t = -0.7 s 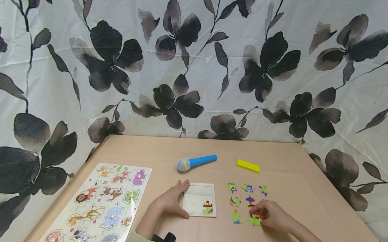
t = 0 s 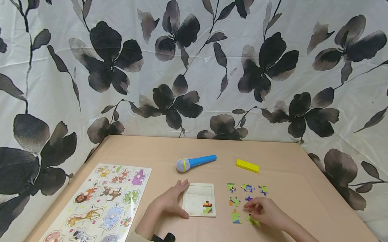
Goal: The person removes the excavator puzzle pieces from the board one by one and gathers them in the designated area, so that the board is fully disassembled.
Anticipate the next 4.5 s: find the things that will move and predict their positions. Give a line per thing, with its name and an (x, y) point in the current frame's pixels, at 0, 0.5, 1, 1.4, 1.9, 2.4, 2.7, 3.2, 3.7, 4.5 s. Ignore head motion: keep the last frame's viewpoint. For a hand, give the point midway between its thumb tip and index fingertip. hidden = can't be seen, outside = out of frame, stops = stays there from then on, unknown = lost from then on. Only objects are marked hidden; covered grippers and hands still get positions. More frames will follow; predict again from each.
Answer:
green jigsaw piece with red and orange top: (207, 208) (207, 208) (207, 208) (207, 207) (207, 207) (207, 207) (207, 208) (213, 208) (226, 208) hidden
right hand: (246, 216) (227, 214) (209, 212) (205, 210) (205, 211) (205, 211) (206, 211) (211, 211) (224, 211) unknown

